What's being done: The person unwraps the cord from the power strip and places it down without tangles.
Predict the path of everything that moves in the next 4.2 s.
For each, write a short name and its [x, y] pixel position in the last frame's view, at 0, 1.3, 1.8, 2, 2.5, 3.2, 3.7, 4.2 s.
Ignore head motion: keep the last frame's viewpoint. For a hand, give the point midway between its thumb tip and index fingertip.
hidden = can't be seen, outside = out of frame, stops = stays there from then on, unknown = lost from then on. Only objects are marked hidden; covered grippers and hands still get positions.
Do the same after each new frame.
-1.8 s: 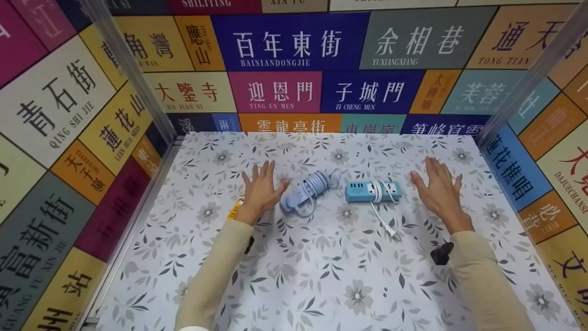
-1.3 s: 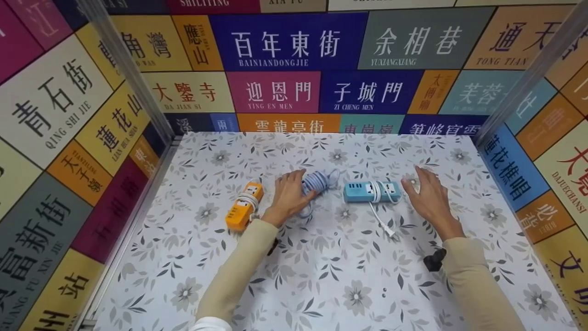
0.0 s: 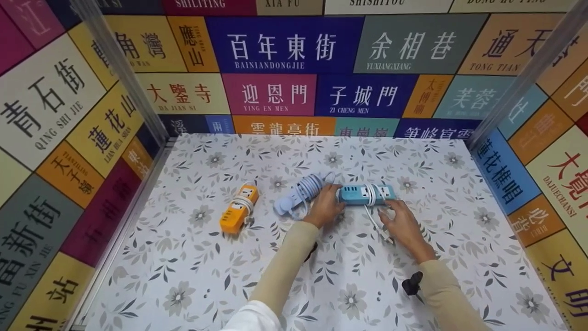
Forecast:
teal power strip with white cord: [367, 194] [370, 194] [367, 195] [367, 191] [361, 181] [350, 174] [344, 178] [341, 183]
left hand: [348, 191] [357, 192] [355, 194] [356, 191] [351, 182] [339, 176] [332, 180] [328, 186]
right hand: [388, 202] [377, 221] [376, 222] [375, 221] [370, 215] [369, 214] [380, 195] [394, 171]

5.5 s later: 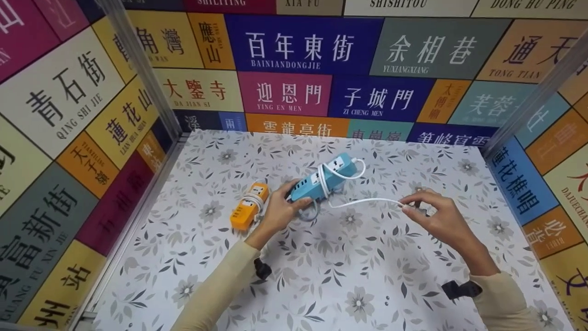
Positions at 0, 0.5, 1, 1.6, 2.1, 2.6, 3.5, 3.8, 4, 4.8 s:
teal power strip with white cord: [322, 179] [315, 179] [318, 182] [322, 189] [320, 191] [318, 191] [320, 197] [319, 197] [319, 197] [313, 191]
left hand: [312, 184] [304, 184] [308, 188] [311, 194] [311, 195] [311, 195] [309, 201] [308, 201] [308, 200] [304, 196]
right hand: [407, 204] [399, 229] [389, 251] [382, 251] [368, 242] [363, 241] [386, 190] [392, 184] [395, 184] [412, 214]

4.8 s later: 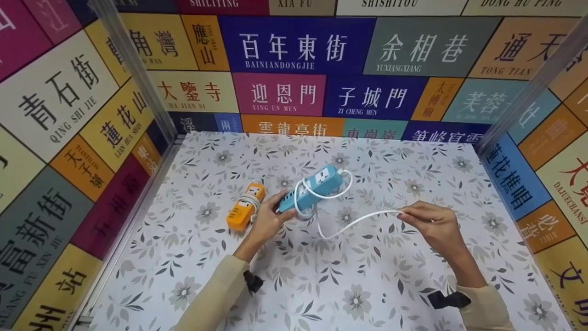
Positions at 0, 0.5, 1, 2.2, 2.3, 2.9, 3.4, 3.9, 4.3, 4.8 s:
right hand: [407, 211] [404, 230] [400, 244] [382, 245] [376, 244] [362, 246] [367, 220] [377, 190] [386, 181] [391, 190]

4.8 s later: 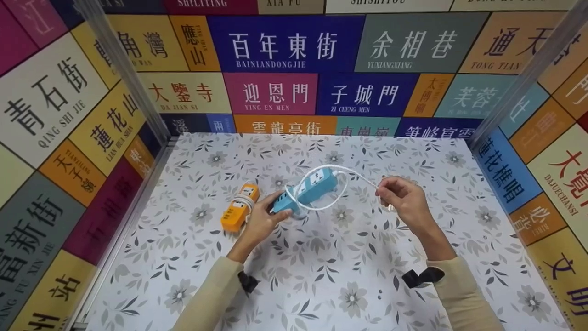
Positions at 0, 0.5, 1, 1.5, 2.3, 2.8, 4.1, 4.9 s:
teal power strip with white cord: [303, 192] [297, 186] [288, 181] [287, 182] [288, 182] [288, 181] [287, 188] [245, 188]
left hand: [294, 196] [287, 190] [279, 188] [278, 188] [279, 188] [279, 188] [279, 194] [238, 197]
right hand: [383, 187] [388, 215] [385, 233] [393, 249] [351, 251] [337, 254] [382, 187] [392, 213]

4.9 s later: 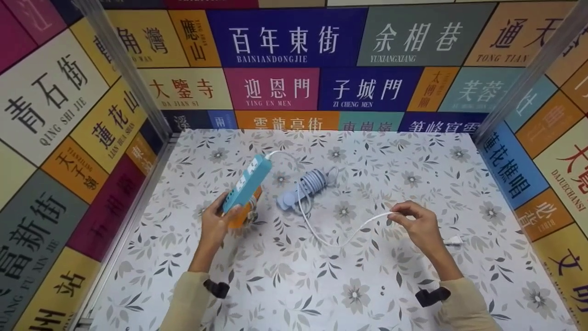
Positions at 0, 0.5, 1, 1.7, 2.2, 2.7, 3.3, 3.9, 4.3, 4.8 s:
teal power strip with white cord: [246, 185] [193, 193] [172, 210] [164, 223] [156, 236] [154, 239] [175, 221] stops
left hand: [240, 194] [190, 206] [169, 222] [158, 234] [148, 246] [144, 248] [168, 231] [174, 231] [186, 221] [216, 208]
right hand: [395, 210] [412, 213] [419, 220] [412, 253] [413, 265] [411, 265] [409, 245] [405, 241] [402, 238] [392, 231]

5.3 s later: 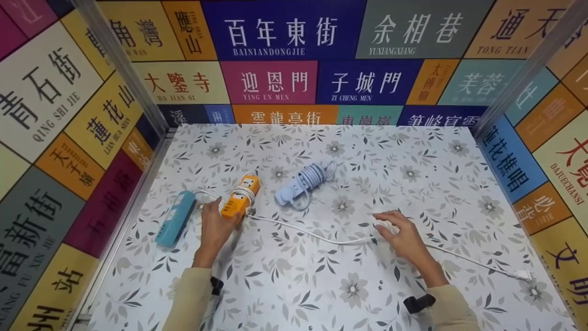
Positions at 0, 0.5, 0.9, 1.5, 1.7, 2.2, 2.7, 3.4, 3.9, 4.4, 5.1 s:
orange power strip with white cord: [241, 198] [241, 197] [241, 196] [242, 194] [247, 191] [255, 183] [268, 180] [279, 182] [292, 192] [300, 200] [306, 204]
left hand: [236, 201] [240, 201] [241, 202] [244, 201] [246, 198] [252, 191] [261, 188] [269, 188] [279, 195] [288, 202] [295, 204]
right hand: [380, 217] [366, 216] [356, 216] [341, 214] [335, 214] [330, 210] [325, 205] [327, 196] [338, 177] [335, 157] [310, 171]

